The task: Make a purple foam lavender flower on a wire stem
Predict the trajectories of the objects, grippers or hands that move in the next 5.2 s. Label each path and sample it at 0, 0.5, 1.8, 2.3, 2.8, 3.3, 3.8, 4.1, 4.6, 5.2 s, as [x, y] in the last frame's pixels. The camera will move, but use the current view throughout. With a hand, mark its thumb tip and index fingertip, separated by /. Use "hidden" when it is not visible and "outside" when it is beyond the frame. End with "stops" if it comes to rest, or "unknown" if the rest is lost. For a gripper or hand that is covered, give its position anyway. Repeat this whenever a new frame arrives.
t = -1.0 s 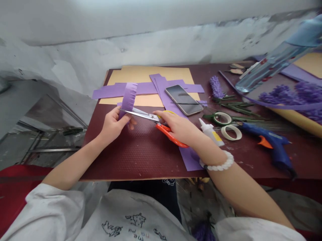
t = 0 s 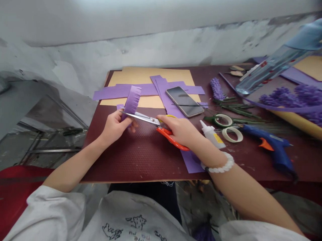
left hand: [136, 117]/[133, 120] [137, 116]/[132, 119] [137, 119]/[130, 125] [135, 119]/[133, 125] [135, 117]/[132, 122] [136, 116]/[134, 121] [137, 118]/[135, 126] [137, 119]/[134, 127] [133, 123]/[133, 130] [132, 122]/[128, 124]
right hand: [160, 129]/[155, 120] [157, 127]/[152, 116] [160, 129]/[157, 122] [159, 129]/[153, 119] [158, 128]/[160, 111] [157, 126]/[158, 118] [158, 128]/[160, 121] [158, 128]/[161, 122] [160, 129]/[161, 122] [156, 129]/[158, 120]

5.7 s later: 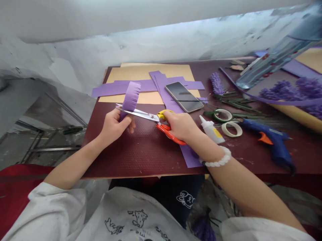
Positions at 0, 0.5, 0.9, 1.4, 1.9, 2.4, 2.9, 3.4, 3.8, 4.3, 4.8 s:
left hand: [133, 117]/[131, 123] [131, 117]/[126, 118] [135, 115]/[130, 117] [133, 117]/[130, 120] [133, 115]/[131, 117] [132, 115]/[127, 117] [134, 113]/[128, 115] [133, 114]/[130, 118] [130, 113]/[128, 114] [134, 111]/[131, 115] [130, 114]/[130, 117]

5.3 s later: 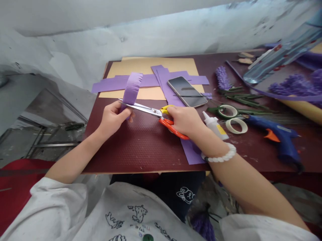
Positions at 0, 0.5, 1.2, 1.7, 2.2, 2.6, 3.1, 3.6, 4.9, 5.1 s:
right hand: [161, 118]/[166, 117] [157, 119]/[162, 114] [159, 117]/[164, 113] [159, 119]/[163, 113] [157, 119]/[161, 112] [158, 118]/[163, 113] stops

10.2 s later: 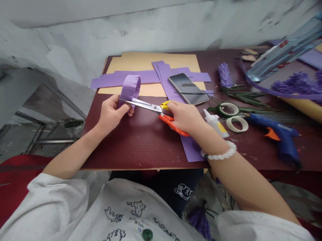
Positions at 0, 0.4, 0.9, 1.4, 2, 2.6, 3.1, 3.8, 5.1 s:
scissors with orange and yellow handles: [159, 109] [158, 108] [158, 108] [159, 108] [158, 109] [157, 109] [160, 107] [171, 96] [165, 98]
fringed purple foam strip: [129, 88] [127, 88] [129, 88] [129, 90] [128, 89] [128, 89] [125, 88] [123, 99] [115, 91]
left hand: [130, 106]/[129, 107] [129, 105]/[129, 104] [133, 105]/[130, 106] [132, 103]/[129, 106] [129, 106]/[130, 108] [128, 104]/[128, 106] [128, 100]/[129, 104] [121, 100]/[129, 82] [126, 99]/[129, 114]
right hand: [160, 115]/[163, 111] [159, 115]/[162, 110] [158, 116]/[162, 109] [160, 114]/[165, 113] [158, 116]/[162, 109] [158, 116]/[162, 108] [161, 114]/[164, 108] [173, 103]/[179, 104] [165, 107]/[167, 95]

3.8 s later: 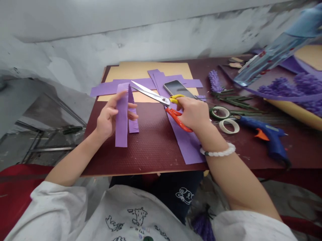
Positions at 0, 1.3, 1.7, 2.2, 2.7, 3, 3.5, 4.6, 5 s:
scissors with orange and yellow handles: [167, 102] [161, 105] [160, 107] [158, 111] [155, 115] stops
fringed purple foam strip: [122, 107] [115, 100] [125, 101] [125, 100] [124, 100] [124, 101] [124, 101] [120, 104] [122, 104]
left hand: [121, 108]/[127, 91] [125, 106]/[128, 120] [130, 108]/[130, 109] [132, 111]/[129, 114] [134, 112]/[131, 116] [134, 113]/[131, 117] [132, 116]/[130, 120] [124, 108]/[123, 109] [127, 114]/[126, 119]
right hand: [169, 108]/[175, 109] [162, 112]/[163, 102] [160, 114]/[163, 107] [158, 118]/[162, 113] [156, 122]/[159, 115] [156, 123]/[159, 115] [158, 122]/[163, 118] [155, 121]/[159, 113] [158, 122]/[162, 119]

